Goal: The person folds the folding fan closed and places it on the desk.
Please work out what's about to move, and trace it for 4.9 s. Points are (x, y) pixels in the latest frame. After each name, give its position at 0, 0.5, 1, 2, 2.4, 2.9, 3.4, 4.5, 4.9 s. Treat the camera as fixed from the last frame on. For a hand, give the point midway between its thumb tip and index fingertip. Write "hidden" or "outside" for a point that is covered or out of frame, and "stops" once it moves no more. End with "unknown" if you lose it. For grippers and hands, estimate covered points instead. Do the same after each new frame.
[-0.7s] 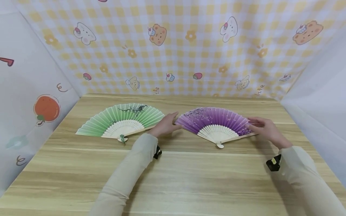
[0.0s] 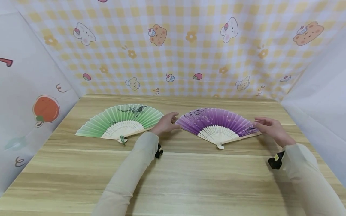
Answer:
left hand: (178, 120) (177, 120) (178, 121) (179, 123) stops
right hand: (255, 121) (257, 122) (256, 124) (252, 126) (252, 127) (252, 128) (252, 128) (256, 128) (257, 128)

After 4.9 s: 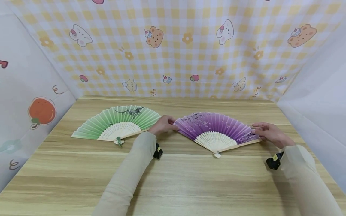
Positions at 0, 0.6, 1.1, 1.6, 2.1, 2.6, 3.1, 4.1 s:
purple folding fan: (214, 131) (214, 131) (213, 131) (213, 131) (211, 129) (208, 126) (204, 126) (199, 119)
left hand: (176, 127) (175, 127) (174, 127) (173, 127) (172, 126) (168, 125) (164, 123) (157, 118)
right hand: (253, 129) (253, 129) (253, 132) (253, 132) (252, 129) (250, 128) (246, 130) (243, 123)

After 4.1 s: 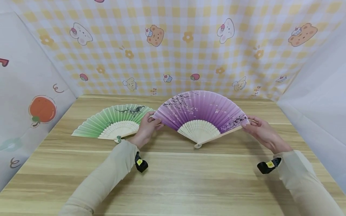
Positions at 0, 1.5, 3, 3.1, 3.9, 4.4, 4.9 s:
purple folding fan: (199, 118) (190, 112) (187, 117) (187, 117) (188, 124) (188, 126) (189, 129)
left hand: (157, 117) (144, 110) (145, 109) (145, 108) (153, 108) (156, 108) (160, 110)
right hand: (243, 122) (235, 112) (228, 113) (227, 113) (223, 113) (220, 113) (217, 113)

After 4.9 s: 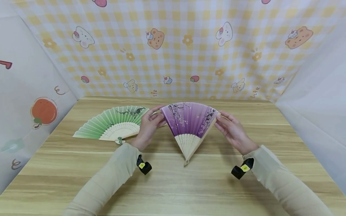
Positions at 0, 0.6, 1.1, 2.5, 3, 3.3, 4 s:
purple folding fan: (189, 130) (189, 133) (189, 135) (190, 139) (189, 140) stops
left hand: (161, 111) (164, 111) (167, 112) (174, 113) (176, 113) (177, 113) (180, 115)
right hand: (217, 114) (214, 114) (209, 115) (206, 115) (203, 115) (202, 116) (199, 116)

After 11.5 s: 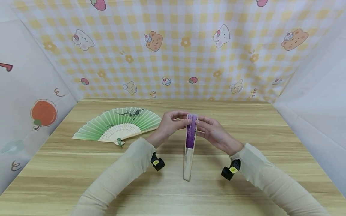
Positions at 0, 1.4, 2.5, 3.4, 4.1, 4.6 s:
purple folding fan: (190, 145) (195, 141) stops

